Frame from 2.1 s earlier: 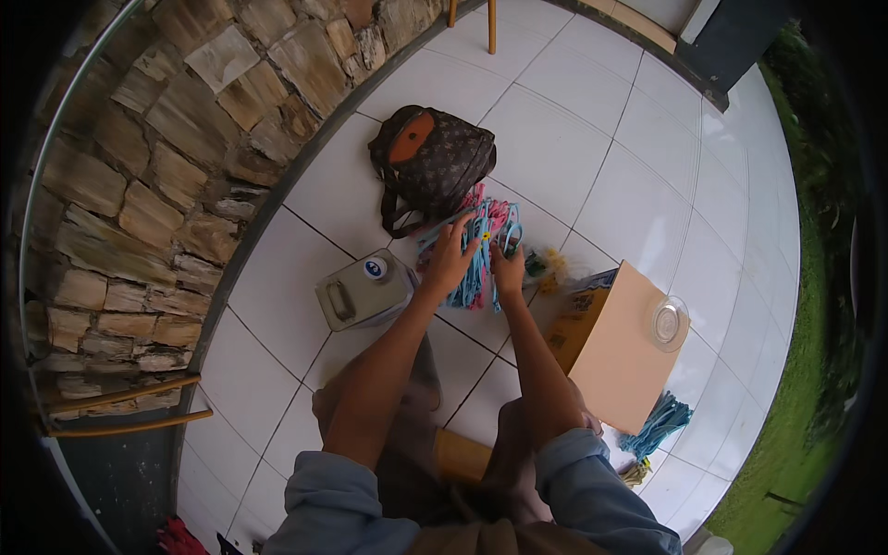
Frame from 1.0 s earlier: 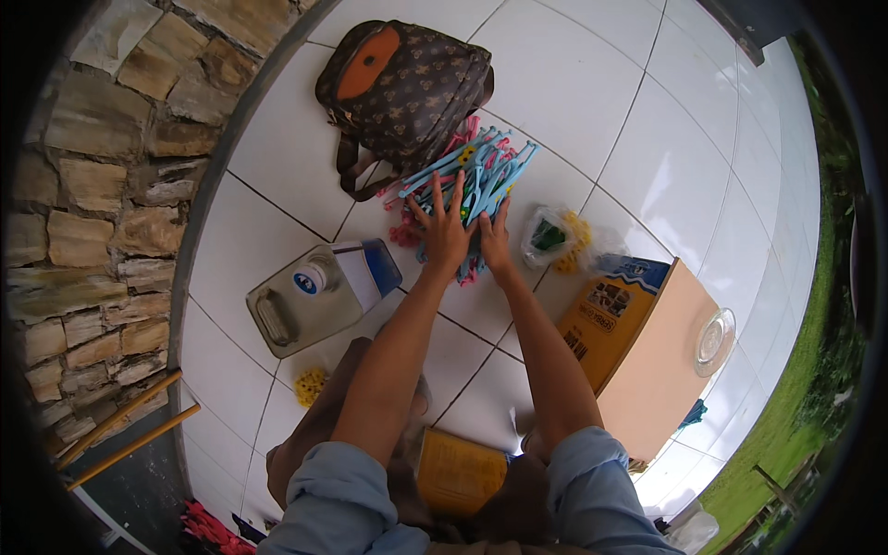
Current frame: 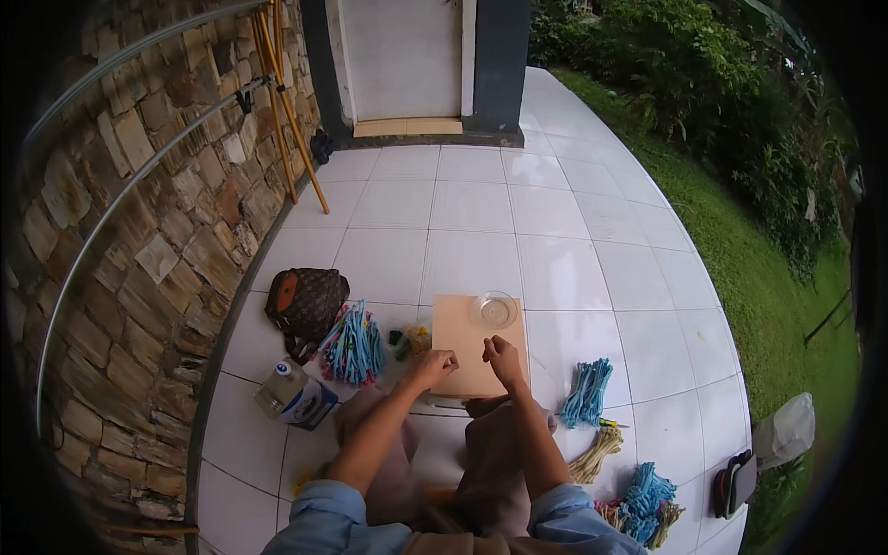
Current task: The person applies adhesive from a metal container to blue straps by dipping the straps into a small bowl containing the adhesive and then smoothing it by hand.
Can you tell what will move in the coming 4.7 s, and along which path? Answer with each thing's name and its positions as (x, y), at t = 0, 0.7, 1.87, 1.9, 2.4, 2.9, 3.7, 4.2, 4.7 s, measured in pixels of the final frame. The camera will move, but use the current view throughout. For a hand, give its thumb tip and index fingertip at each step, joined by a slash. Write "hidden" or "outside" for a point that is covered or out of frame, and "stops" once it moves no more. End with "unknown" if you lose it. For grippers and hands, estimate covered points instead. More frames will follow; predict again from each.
blue and white metal adhesive can: (296, 397) (296, 397) (336, 359) (338, 358) (386, 364) (384, 355) (376, 311) (397, 305) (431, 306)
small blue and white cap: (283, 368) hidden (342, 349) (348, 348) (403, 353) (467, 347) (461, 350) stops
left hand: (455, 363)/(453, 359) (298, 369)/(297, 364) (319, 348)/(306, 342) (324, 345)/(310, 339) (367, 340)/(353, 335) (366, 331)/(351, 330) (351, 278)/(337, 281) (359, 308)/(355, 273) (435, 287)/(429, 239)
right hand: (486, 337)/(487, 352) (337, 394)/(331, 382) (354, 365)/(353, 330) (358, 366)/(356, 332) (412, 363)/(404, 341) (461, 362)/(464, 326) (379, 344)/(416, 287) (421, 310)/(469, 275) (468, 309)/(467, 305)

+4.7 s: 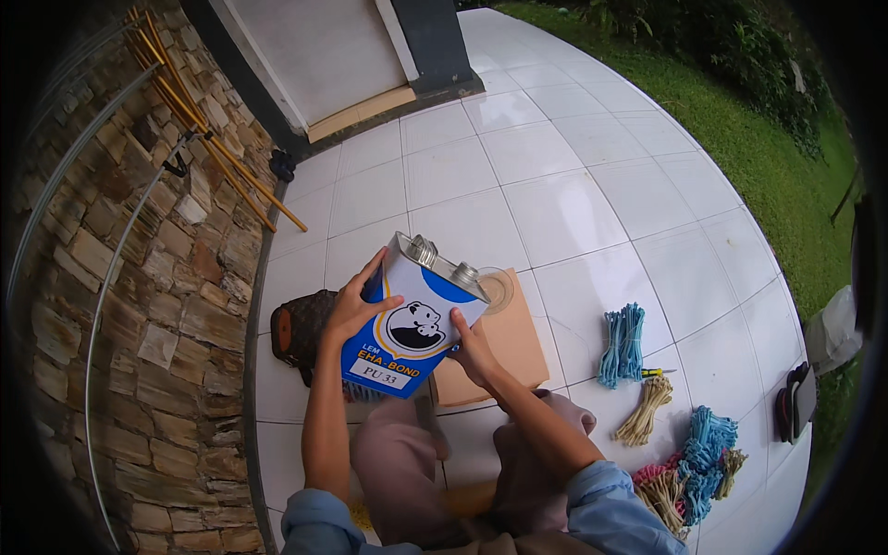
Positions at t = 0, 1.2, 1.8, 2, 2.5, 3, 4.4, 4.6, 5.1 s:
blue and white metal adhesive can: (412, 319) (427, 286) (429, 280) (427, 276) (432, 281) (430, 276) (433, 277) (440, 276) (426, 284)
left hand: (403, 304)/(383, 248) (449, 274)/(446, 231) (449, 269)/(447, 226) (445, 266)/(446, 223) (446, 266)/(448, 222) (456, 261)/(448, 220) (456, 265)/(449, 222) (468, 266)/(460, 223) unknown
right hand: (453, 312)/(458, 300) (472, 303)/(446, 308) (470, 301)/(445, 304) (466, 296)/(441, 298) (474, 300)/(444, 301) (471, 295)/(440, 295) (472, 299)/(442, 299) (478, 300)/(446, 299) (470, 304)/(437, 303)

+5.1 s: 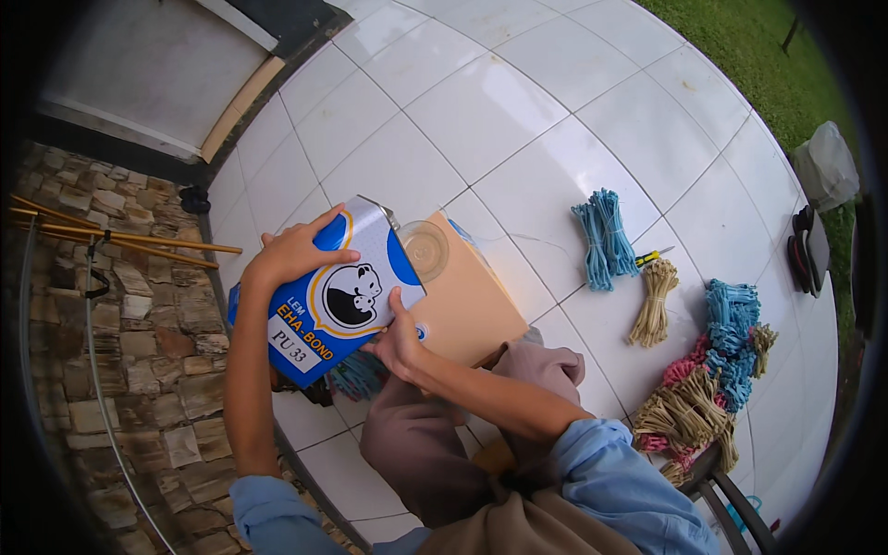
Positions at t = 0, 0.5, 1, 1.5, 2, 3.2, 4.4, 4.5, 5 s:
blue and white metal adhesive can: (334, 291) (335, 291) (340, 289) (324, 293) (324, 302) (306, 333) (258, 401) (260, 397) (257, 411)
small blue and white cap: (420, 332) (420, 332) (420, 332) (420, 332) (420, 332) (420, 332) (420, 332) (423, 327) (246, 305)
right hand: (397, 283)/(367, 291) (398, 281)/(369, 288) (394, 278)/(366, 284) (385, 276)/(371, 274) (399, 288)/(373, 291) (387, 295)/(394, 278) (449, 320)/(424, 300) (452, 320)/(428, 303) (287, 270)/(255, 265)

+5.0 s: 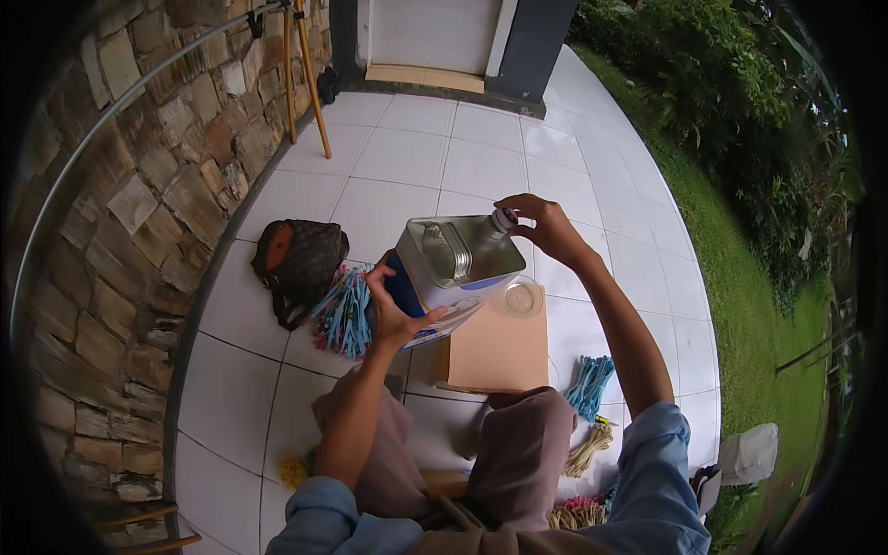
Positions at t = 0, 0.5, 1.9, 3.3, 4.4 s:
blue and white metal adhesive can: (450, 275) (343, 285) (274, 363) (318, 364) (318, 364)
small blue and white cap: (505, 218) (387, 221) (269, 334) stops
large bundle of blue straps: (583, 387) (583, 387) (583, 387) (583, 387) (621, 352)
left hand: (444, 310)/(388, 269) (363, 319)/(305, 296) (287, 405)/(247, 369) (588, 367)/(591, 364) (622, 350)/(617, 339)
right hand: (511, 229)/(499, 203) (413, 230)/(383, 214) (309, 375)/(299, 329) (593, 397)/(596, 396) (632, 375)/(630, 368)

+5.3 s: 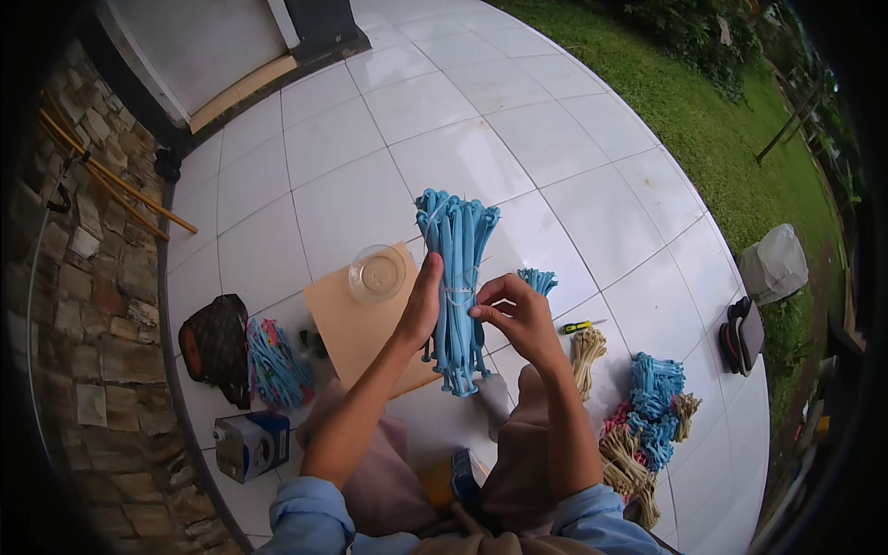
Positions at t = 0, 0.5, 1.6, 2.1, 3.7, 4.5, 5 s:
large bundle of blue straps: (457, 291) (461, 287) (501, 289) (487, 291) (489, 311) (487, 298) (480, 294)
left hand: (431, 250)/(461, 256) (470, 259)/(472, 266) (497, 285)/(496, 261) (503, 298)/(489, 258) (493, 312)/(470, 294) (506, 314)/(503, 304) (515, 283)/(508, 281)
right hand: (473, 308)/(481, 300) (556, 255)/(556, 262) (514, 285)/(514, 276) (560, 251)/(559, 251) (492, 311)/(500, 303) (515, 320)/(521, 312) (529, 316)/(532, 294)

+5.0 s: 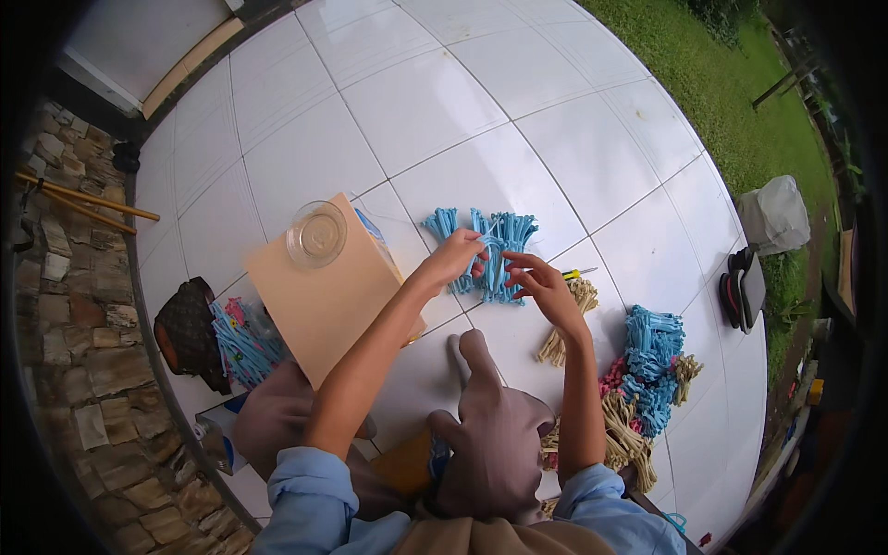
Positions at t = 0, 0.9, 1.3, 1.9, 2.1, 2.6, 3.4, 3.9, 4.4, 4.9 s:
small bunch of blue straps: (480, 247) (462, 251) (463, 261) (454, 262) (408, 291) (415, 236) (299, 298) (242, 368) (255, 324) (245, 331)
few loose blue straps: hidden hidden (556, 256) (522, 254) (540, 272) (505, 256) stops
left hand: (486, 236)/(479, 233) (477, 248)/(462, 252) (471, 261)/(453, 278) (461, 268)/(447, 286) (435, 268)/(428, 284) (402, 231)/(421, 237) (290, 285)/(309, 291) (160, 313)/(199, 332) (146, 319)/(174, 329) (263, 394)/(282, 333)
right hand: (504, 276)/(507, 248) (478, 246)/(476, 199) (461, 231)/(474, 222) (487, 222)/(490, 203) (513, 206)/(536, 197) (435, 209)/(444, 208) (280, 281)/(303, 290) (323, 224)/(327, 250) (304, 280)/(295, 261) (313, 379)/(307, 390)

